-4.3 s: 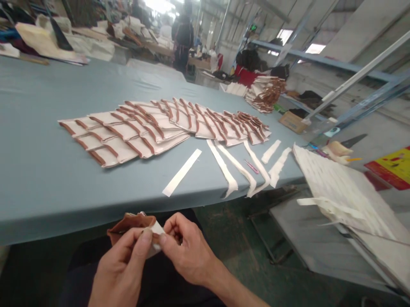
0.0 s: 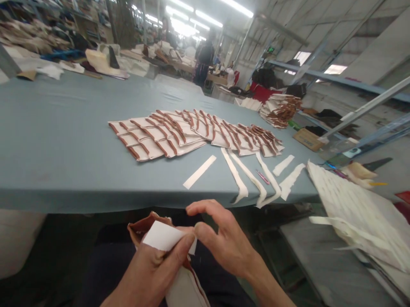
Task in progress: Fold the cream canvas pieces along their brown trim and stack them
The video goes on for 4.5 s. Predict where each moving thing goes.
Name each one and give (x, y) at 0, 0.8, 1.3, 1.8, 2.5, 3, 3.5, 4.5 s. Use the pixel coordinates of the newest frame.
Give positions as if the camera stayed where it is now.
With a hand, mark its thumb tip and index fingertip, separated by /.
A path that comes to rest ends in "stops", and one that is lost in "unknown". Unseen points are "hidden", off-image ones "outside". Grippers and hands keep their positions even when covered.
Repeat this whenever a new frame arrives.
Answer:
cream canvas pouch with brown lining: (172, 264) (160, 276) (158, 249) (155, 251) (153, 246) (147, 248) (143, 247) (152, 263)
white fabric strip: (168, 238) (175, 235) (175, 242) (172, 237) (169, 239) (166, 248) (170, 253) (181, 296)
left hand: (188, 235)/(187, 248) (164, 256)/(162, 281) (160, 241)/(162, 247) (163, 233)/(170, 233) (167, 237)/(166, 242) (157, 240)/(163, 247) (156, 241)/(169, 247) (155, 250)/(161, 259)
right hand: (192, 223)/(188, 214) (173, 217)/(174, 232) (169, 233)/(178, 243) (164, 230)/(174, 238) (163, 229)/(171, 241) (161, 235)/(171, 243) (163, 234)/(165, 246) (157, 256)/(173, 251)

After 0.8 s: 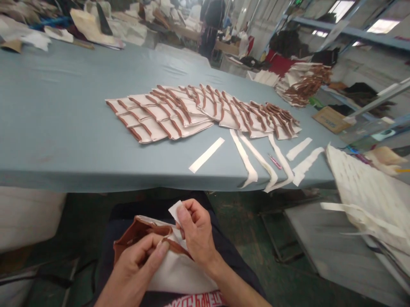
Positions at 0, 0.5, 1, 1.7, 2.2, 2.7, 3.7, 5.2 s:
cream canvas pouch with brown lining: (165, 256) (161, 235) (158, 237) (156, 232) (150, 233) (146, 232) (154, 251) (165, 250)
white fabric strip: (179, 220) (179, 228) (176, 223) (172, 226) (170, 233) (174, 238) (186, 285) (183, 296)
left hand: (169, 239)/(168, 259) (163, 227)/(166, 231) (165, 219)/(174, 218) (170, 224)/(170, 228) (160, 225)/(168, 230) (159, 227)/(173, 232) (156, 239)/(164, 246) (161, 242)/(158, 250)
right hand: (176, 203)/(178, 216) (172, 221)/(182, 230) (167, 217)/(178, 224) (165, 216)/(175, 227) (164, 221)/(175, 229) (167, 219)/(169, 230) (160, 244)/(177, 238) (179, 241)/(177, 247)

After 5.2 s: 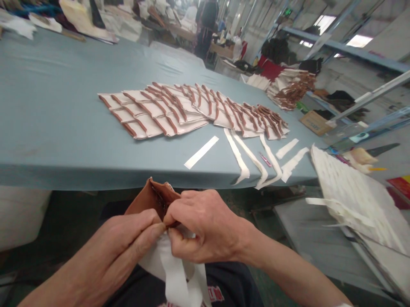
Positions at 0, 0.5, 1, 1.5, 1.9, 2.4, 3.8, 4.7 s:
cream canvas pouch with brown lining: (160, 239) (170, 243) (172, 249) (185, 245) (186, 245) (171, 237) (168, 242) (165, 243)
white fabric strip: (178, 280) (188, 283) (200, 290) (135, 277) (146, 282) (137, 279) (132, 289) (140, 296)
left hand: (157, 231)/(153, 240) (170, 245)/(156, 275) unknown
right hand: (174, 230)/(172, 236) (177, 242)/(176, 246) (181, 262)/(187, 246) (194, 229)/(198, 225) (189, 209)/(193, 212) (182, 204)/(185, 209) (168, 224)/(180, 220) (174, 221)/(184, 224)

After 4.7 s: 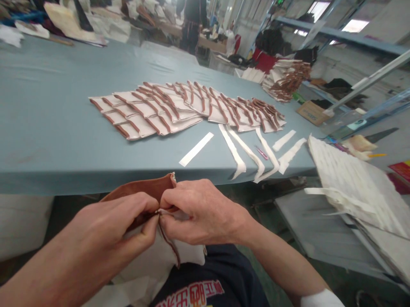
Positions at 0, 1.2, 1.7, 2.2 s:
cream canvas pouch with brown lining: (157, 239) (164, 244) (155, 243) (160, 242)
white fabric strip: (131, 290) (126, 283) (120, 291) (129, 294)
left hand: (149, 215)/(151, 224) (144, 219)/(155, 233) unknown
right hand: (166, 217)/(175, 219) (160, 225)/(163, 225) (167, 224)/(168, 229) (167, 230)/(174, 233)

